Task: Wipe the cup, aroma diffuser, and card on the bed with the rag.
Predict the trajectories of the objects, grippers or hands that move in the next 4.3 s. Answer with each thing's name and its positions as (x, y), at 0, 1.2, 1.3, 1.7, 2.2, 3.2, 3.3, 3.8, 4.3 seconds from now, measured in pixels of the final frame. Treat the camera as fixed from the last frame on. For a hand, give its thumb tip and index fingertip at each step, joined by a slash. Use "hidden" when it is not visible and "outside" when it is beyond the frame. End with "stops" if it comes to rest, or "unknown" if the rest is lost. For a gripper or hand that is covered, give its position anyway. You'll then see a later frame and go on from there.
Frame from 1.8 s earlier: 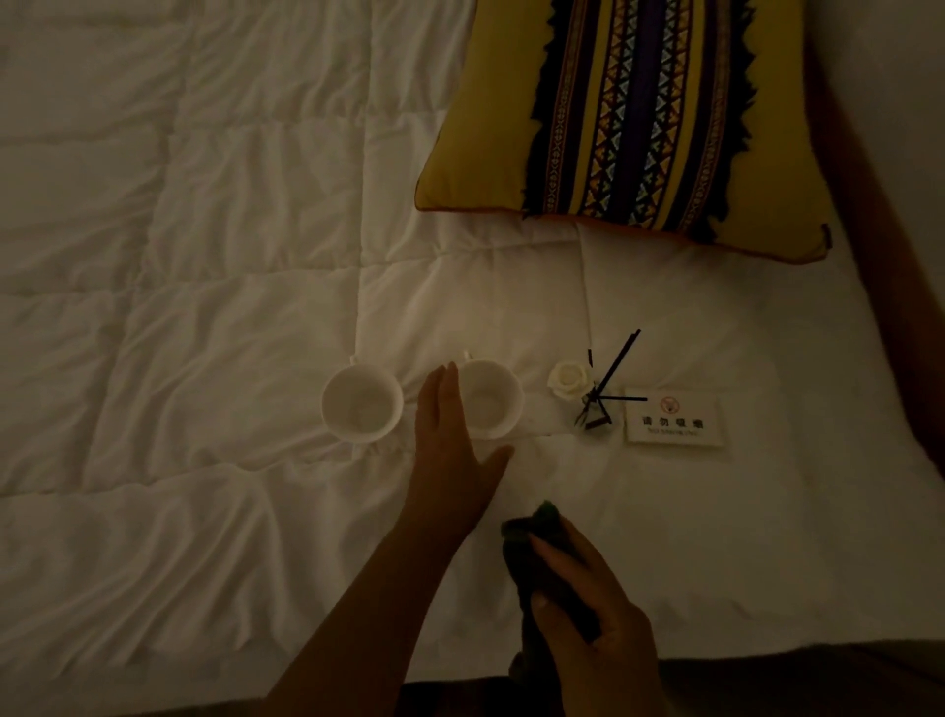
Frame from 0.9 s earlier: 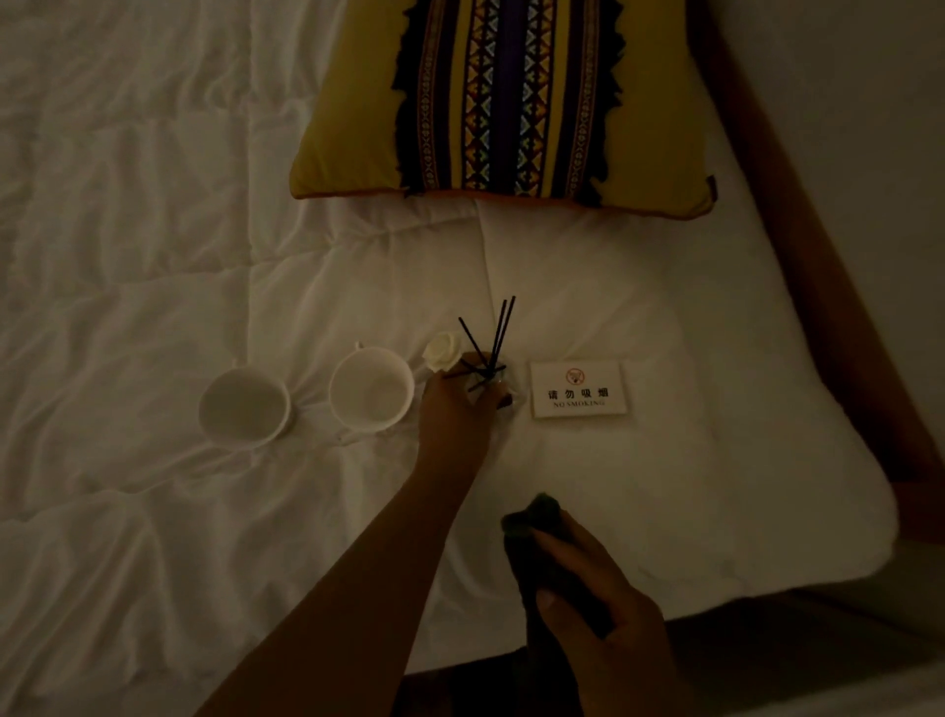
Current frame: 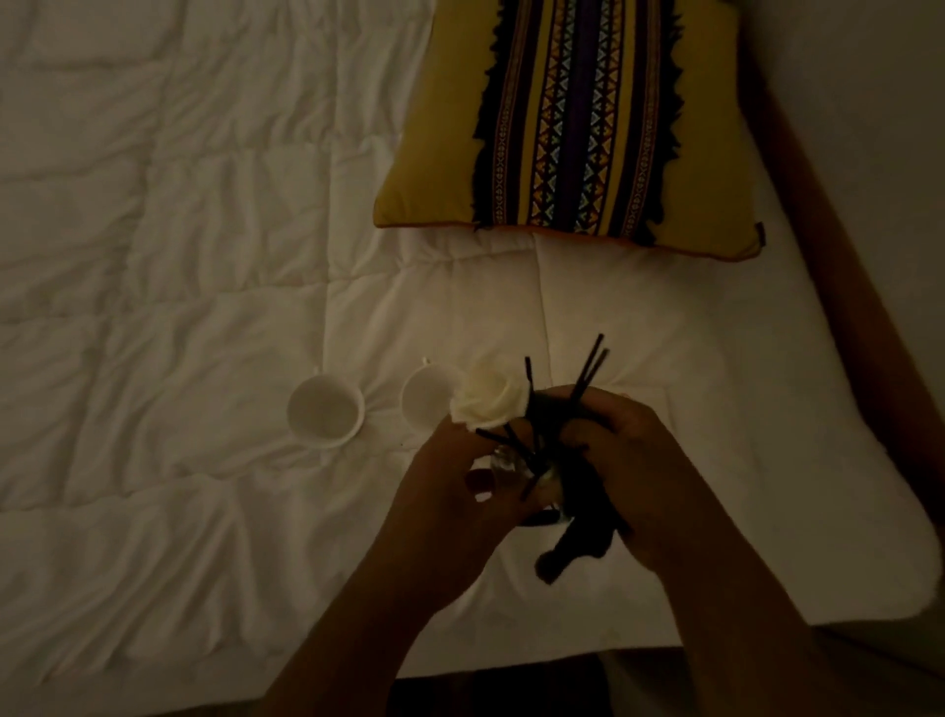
dark green rag: (579, 488) (597, 465) (583, 468) (603, 471) (601, 575) (633, 598) (643, 601) (681, 600) (601, 481)
glass reed diffuser with white flower: (532, 473) (563, 411) (545, 409) (563, 460) (552, 392) (535, 402) stops
left hand: (555, 485)/(549, 428) (577, 409)/(569, 383) (559, 414)/(556, 382) (575, 468)/(570, 436) (553, 392)/(550, 372) (586, 436)/(571, 426) (597, 426)/(583, 423) (611, 430)/(599, 421) (587, 496)/(611, 492)
right hand: (549, 416)/(524, 402) (608, 437)/(629, 380) (598, 425)/(582, 385) (600, 421)/(583, 399) (606, 540)/(596, 519) (640, 580)/(637, 557) (648, 583)/(646, 560) (694, 572)/(682, 542) (593, 485)/(586, 424)

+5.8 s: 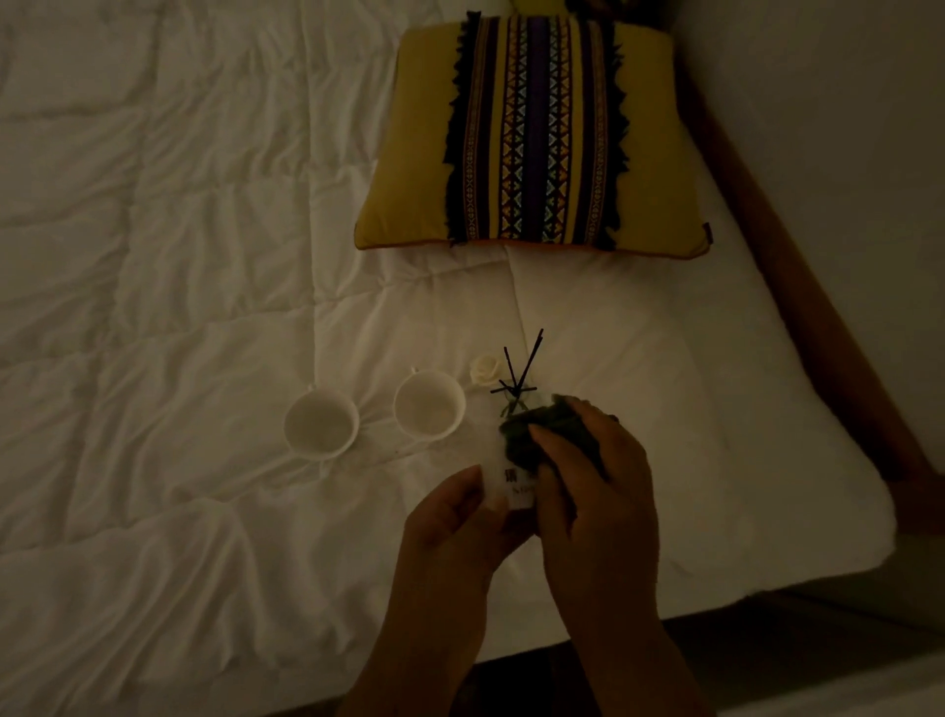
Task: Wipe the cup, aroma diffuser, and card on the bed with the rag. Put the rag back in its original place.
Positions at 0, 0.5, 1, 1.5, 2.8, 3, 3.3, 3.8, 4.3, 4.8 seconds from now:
dark green rag: (549, 441) (703, 523) (699, 568) (630, 598) hidden hidden hidden hidden hidden hidden
white no-smoking card: (529, 476) (590, 436) (602, 400) stops
left hand: (504, 488)/(523, 465) (558, 456)/(570, 435) (584, 417)/(584, 402) (559, 480)/(603, 498) unknown
right hand: (544, 459)/(542, 421) (685, 520)/(687, 485) (658, 571)/(657, 534) (634, 546)/(594, 504) unknown

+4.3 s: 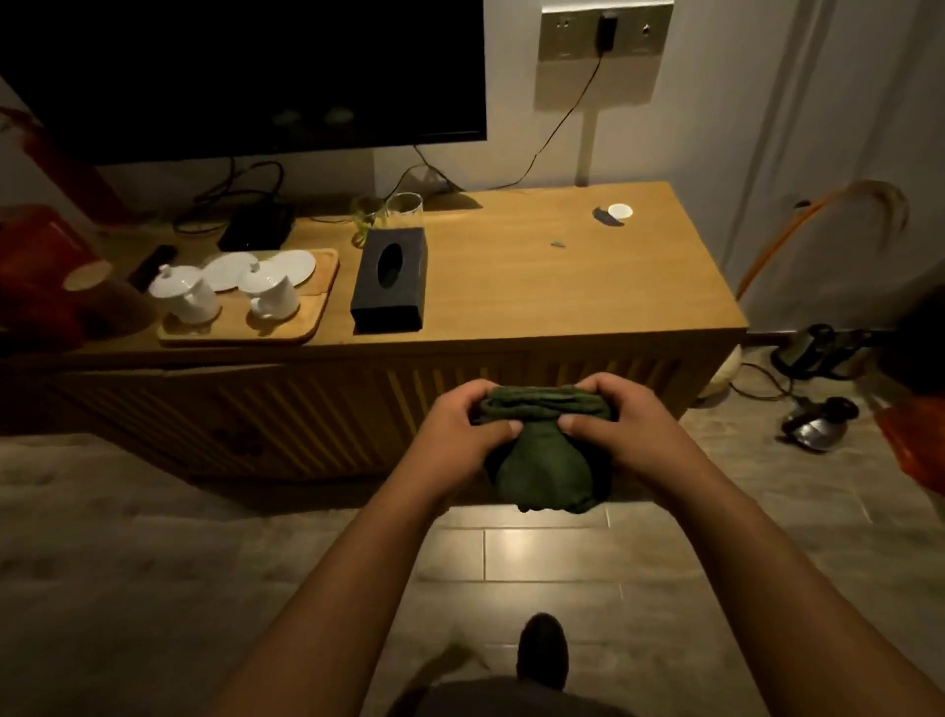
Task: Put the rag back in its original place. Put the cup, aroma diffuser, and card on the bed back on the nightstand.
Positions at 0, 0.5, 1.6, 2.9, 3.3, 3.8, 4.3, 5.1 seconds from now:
dark green rag: (545, 446) (527, 282) (539, 256) hidden hidden hidden hidden hidden
left hand: (518, 424)/(521, 406) (511, 294)/(502, 287) (663, 314)/(661, 313) unknown
right hand: (556, 419)/(563, 407) (540, 289)/(551, 282) (678, 323)/(668, 325) unknown

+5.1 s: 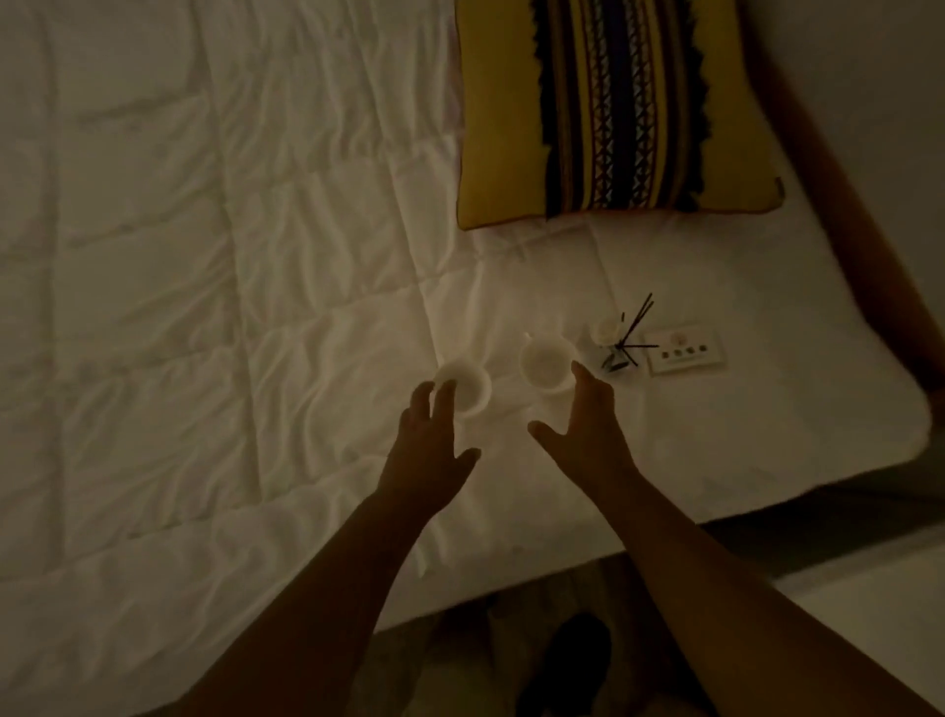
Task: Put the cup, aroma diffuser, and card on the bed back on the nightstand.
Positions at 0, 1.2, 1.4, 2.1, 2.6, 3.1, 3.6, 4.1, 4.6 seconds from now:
white no-smoking card: (684, 347) (684, 347) (684, 347) (684, 347) (684, 347) (684, 347) (684, 347) (669, 350) (669, 381)
white cup: (462, 387) (770, 486) (911, 537) outside outside outside stops
white cup: (549, 364) (860, 552) outside outside outside stops
left hand: (479, 453)/(446, 378) (800, 531)/(796, 446) (943, 585)/outside outside outside outside/(923, 526) (636, 439)/(617, 404) (626, 374)/(608, 338) (636, 386)/(631, 362)
right hand: (528, 423)/(579, 361) (822, 552)/(916, 531) (944, 625)/outside outside outside outside (720, 427)/(723, 407) (675, 350)/(698, 315) (682, 384)/(703, 380)

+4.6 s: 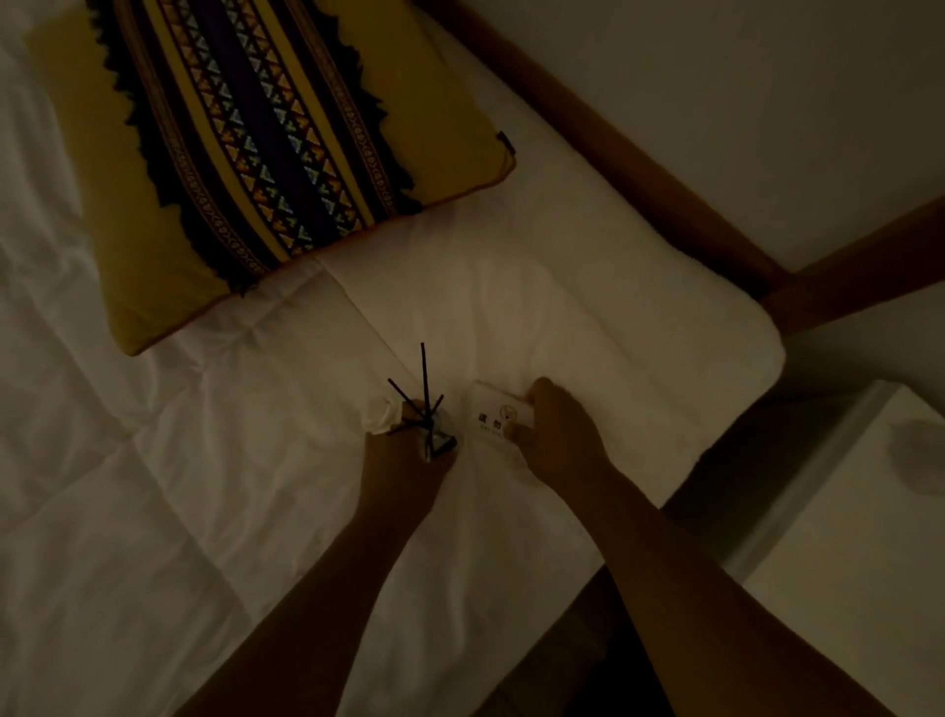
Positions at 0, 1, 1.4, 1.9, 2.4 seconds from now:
glass reed diffuser with white flower: (436, 435) outside outside outside outside
white no-smoking card: (499, 415) outside outside outside outside
left hand: (456, 447)/(439, 419) outside outside outside outside
right hand: (506, 421)/(530, 401) outside outside outside outside

